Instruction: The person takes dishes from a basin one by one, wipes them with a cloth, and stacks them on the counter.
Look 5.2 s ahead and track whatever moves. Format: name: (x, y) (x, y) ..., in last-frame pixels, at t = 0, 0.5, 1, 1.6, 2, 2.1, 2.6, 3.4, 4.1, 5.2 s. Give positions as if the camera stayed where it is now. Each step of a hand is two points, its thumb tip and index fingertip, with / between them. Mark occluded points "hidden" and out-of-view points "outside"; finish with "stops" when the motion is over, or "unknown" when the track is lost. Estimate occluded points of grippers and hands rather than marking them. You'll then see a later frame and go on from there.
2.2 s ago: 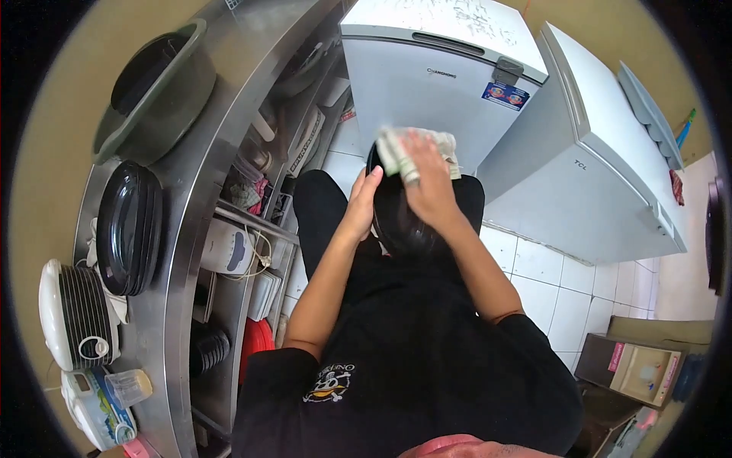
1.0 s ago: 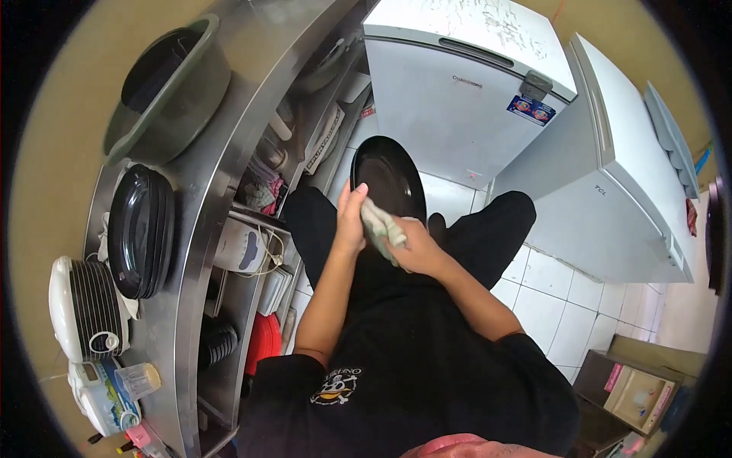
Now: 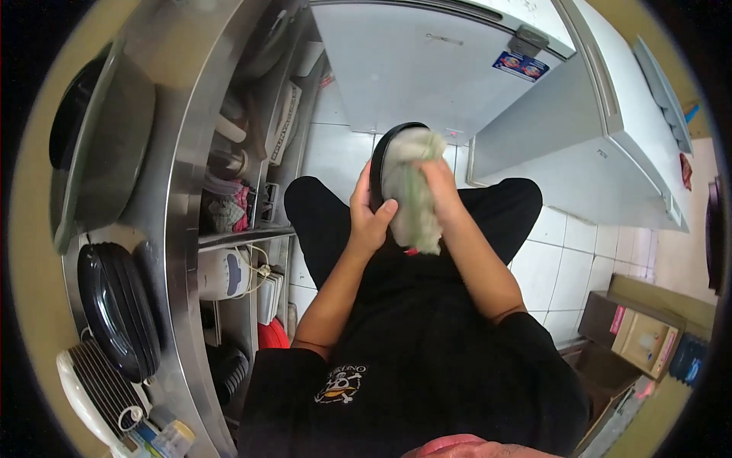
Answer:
black oval plate: (395, 183) (366, 169) (366, 162) (389, 165) (384, 170) (385, 172) (386, 163) (387, 159) (359, 166) (365, 174)
pale green and white cloth: (414, 185) (408, 193) (385, 186) (415, 169) (389, 236) (405, 224) (398, 223) (408, 224) (461, 187) (387, 211)
left hand: (389, 197)/(376, 156) (345, 167)/(345, 146) (360, 169)/(341, 139) (392, 181)/(380, 150) (349, 161)/(364, 152) (364, 158)/(368, 148) (382, 167)/(371, 143) (362, 162)/(366, 138) (314, 155)/(340, 144) (400, 188)/(410, 179)
right hand: (409, 164)/(399, 154) (416, 197)/(403, 178) (400, 201)/(390, 182) (420, 141)/(410, 139) (403, 235)/(387, 227) (420, 222)/(404, 207) (410, 227)/(402, 206) (415, 223)/(405, 217) (467, 172)/(463, 163) (384, 252)/(367, 237)

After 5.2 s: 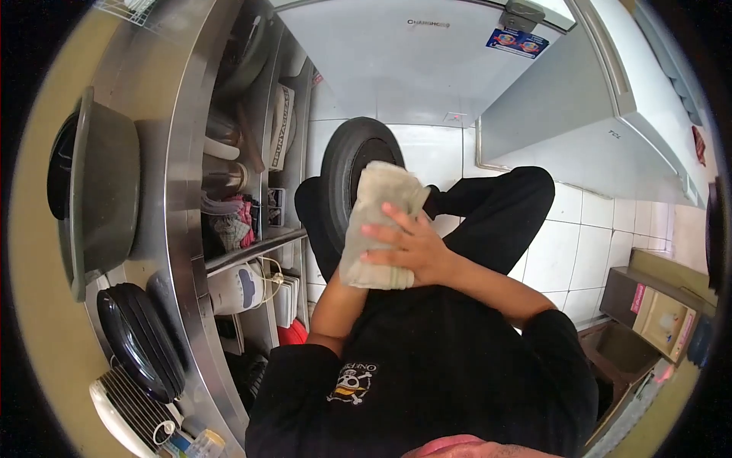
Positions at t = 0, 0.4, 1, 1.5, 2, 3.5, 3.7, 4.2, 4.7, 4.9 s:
black oval plate: (359, 183) (378, 214) (354, 207) (372, 216) (334, 188) (391, 210) (394, 225) (395, 218) (356, 204) (361, 206)
pale green and white cloth: (383, 223) (390, 165) (393, 190) (392, 144) (393, 221) (382, 123) (386, 171) (395, 124) (413, 215) (405, 208)
left hand: (396, 195)/(408, 182) (401, 186)/(417, 172) (366, 174)/(390, 156) (402, 189)/(425, 183) (373, 166)/(393, 156) (410, 184)/(420, 171) (405, 191)/(413, 178) (401, 184)/(406, 173) (380, 167)/(385, 159) (380, 158)/(388, 145)
right hand: (384, 265)/(364, 253) (386, 209)/(361, 185) (389, 226)/(379, 198) (387, 179)/(387, 146) (387, 263)/(382, 233) (382, 148)/(374, 132) (376, 208)/(357, 183) (396, 141)/(387, 130) (415, 236)/(412, 213) (397, 231)/(407, 196)

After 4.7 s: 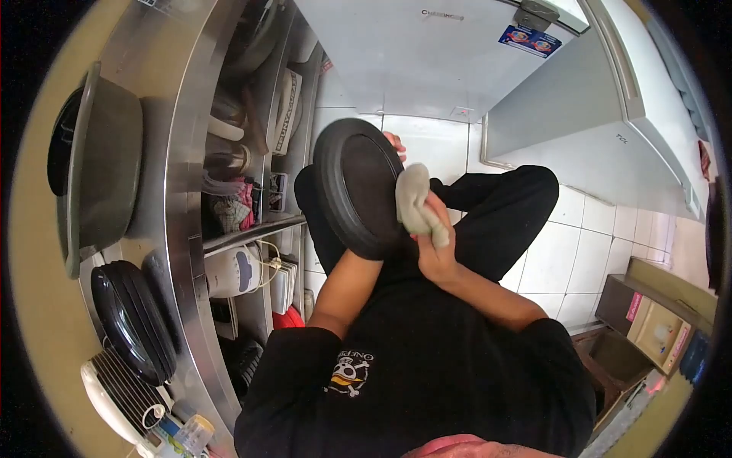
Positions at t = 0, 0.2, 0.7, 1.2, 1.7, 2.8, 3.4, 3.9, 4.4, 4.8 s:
black oval plate: (360, 189) (366, 190) (337, 181) (358, 186) (350, 184) (377, 186) (381, 185) (407, 171) (422, 182) (408, 166)
pale green and white cloth: (417, 203) (412, 193) (399, 223) (427, 173) (386, 230) (418, 170) (420, 170) (535, 172) (419, 151) (401, 170)
left hand: (387, 153)/(392, 145) (387, 144)/(397, 131) (359, 150)/(364, 126) (347, 140)/(362, 137) (367, 146)/(383, 151) (370, 155)/(386, 151) (406, 167)/(414, 170) (365, 138)/(384, 139) (383, 145)/(390, 128) (364, 145)/(370, 130)
right hand: (418, 225)/(417, 201) (402, 216)/(414, 181) (400, 240)/(395, 209) (429, 182)/(428, 152) (398, 249)/(379, 213) (427, 179)/(415, 149) (425, 186)/(412, 153) (579, 166)/(555, 115) (416, 159)/(429, 129) (418, 210)/(413, 164)

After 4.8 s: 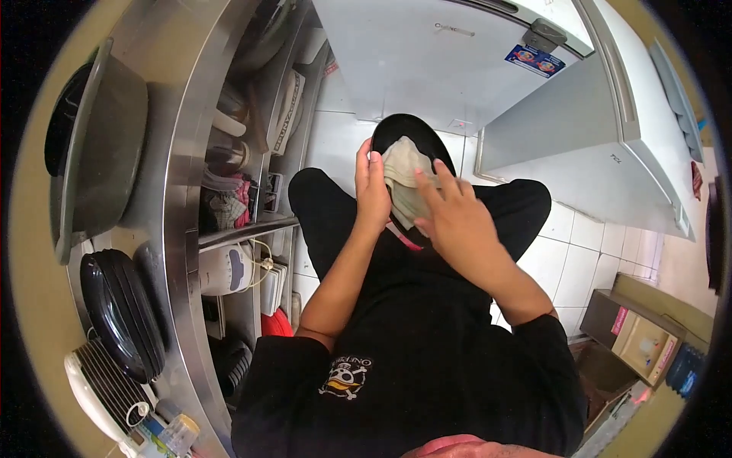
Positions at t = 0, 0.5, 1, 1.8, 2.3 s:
black oval plate: (412, 174) (414, 171) (420, 177) (397, 194) (406, 220)
pale green and white cloth: (407, 177) (403, 170) (400, 162) (409, 208) (414, 194)
left hand: (371, 150)/(376, 136) (368, 153)/(369, 139) (381, 153)/(379, 137) (361, 177)/(348, 152) (375, 209)/(365, 162)
right hand: (420, 217)/(420, 172) (404, 203)/(404, 160) (399, 181)/(402, 152) (413, 216)/(414, 189) (404, 181)/(402, 161)

